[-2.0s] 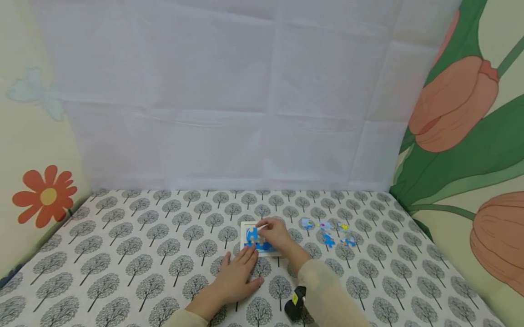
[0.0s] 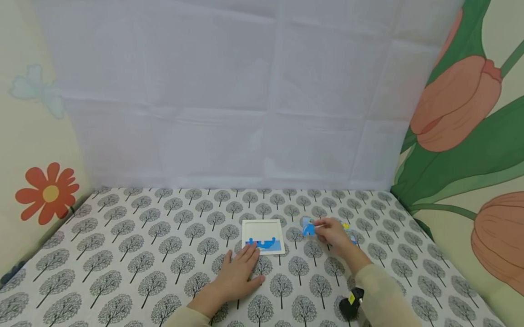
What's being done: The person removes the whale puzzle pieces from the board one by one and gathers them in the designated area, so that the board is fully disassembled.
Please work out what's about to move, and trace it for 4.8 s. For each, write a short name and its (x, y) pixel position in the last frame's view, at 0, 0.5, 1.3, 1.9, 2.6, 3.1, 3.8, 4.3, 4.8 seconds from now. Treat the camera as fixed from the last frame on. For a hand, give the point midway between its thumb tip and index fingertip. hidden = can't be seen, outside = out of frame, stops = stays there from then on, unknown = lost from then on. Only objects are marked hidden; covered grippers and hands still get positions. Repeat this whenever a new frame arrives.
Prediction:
right hand: (296, 226) (298, 229) (298, 232) (290, 227) (266, 231) (262, 235) (260, 242) stops

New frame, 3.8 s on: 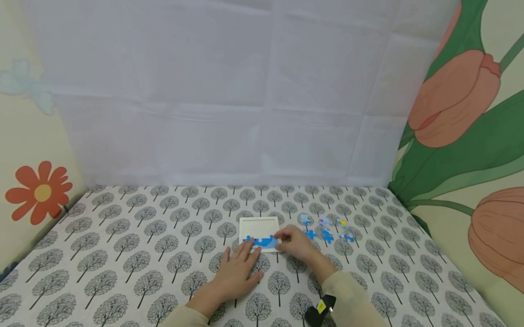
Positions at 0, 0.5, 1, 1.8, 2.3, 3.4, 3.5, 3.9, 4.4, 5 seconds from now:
two-tone blue corner puzzle piece: (271, 242) (271, 242) (271, 242) (271, 242) (271, 242) (272, 241) (272, 241) (272, 241) (274, 240) (282, 235)
right hand: (257, 240) (257, 241) (257, 241) (257, 241) (258, 241) (258, 240) (259, 239) (259, 238) (259, 235) (268, 230)

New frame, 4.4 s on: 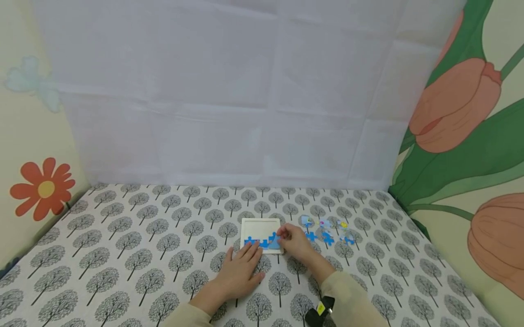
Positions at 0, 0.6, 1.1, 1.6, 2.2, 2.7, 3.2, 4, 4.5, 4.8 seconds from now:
two-tone blue corner puzzle piece: (274, 241) (283, 236) (299, 233) (319, 231) (342, 239) (351, 245) (354, 251) stops
right hand: (260, 236) (269, 230) (284, 227) (305, 226) (327, 232) (337, 239) (339, 247) stops

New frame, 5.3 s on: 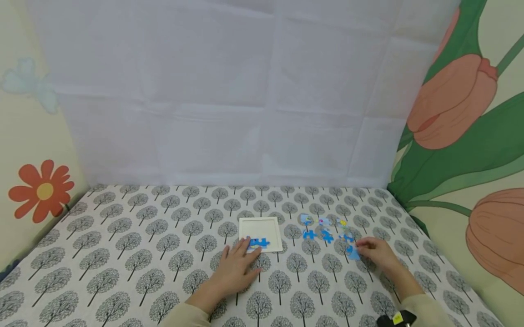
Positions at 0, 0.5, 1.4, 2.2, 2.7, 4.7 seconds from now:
left hand: (245, 255) (240, 252) (239, 253) (237, 251) (234, 246) unknown
right hand: (337, 244) (337, 241) (281, 231) (248, 236) stops

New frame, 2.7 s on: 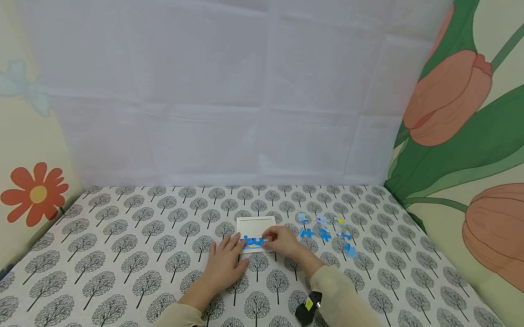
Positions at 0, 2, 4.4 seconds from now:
blue puzzle piece with pale edge: (258, 243) (258, 242) (294, 233)
right hand: (246, 240) (246, 237) (281, 228)

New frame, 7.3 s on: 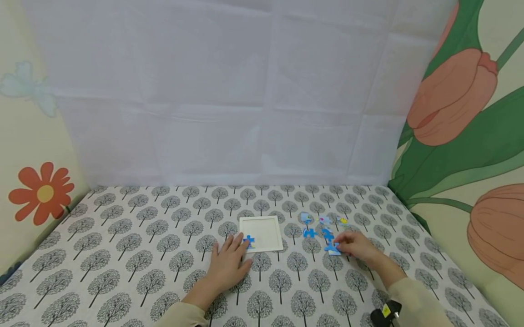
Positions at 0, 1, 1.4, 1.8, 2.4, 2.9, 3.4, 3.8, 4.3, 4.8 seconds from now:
right hand: (317, 242) (318, 235) (317, 227) (305, 221) (280, 220) (261, 223) (247, 226) (239, 232) (237, 236) (236, 238)

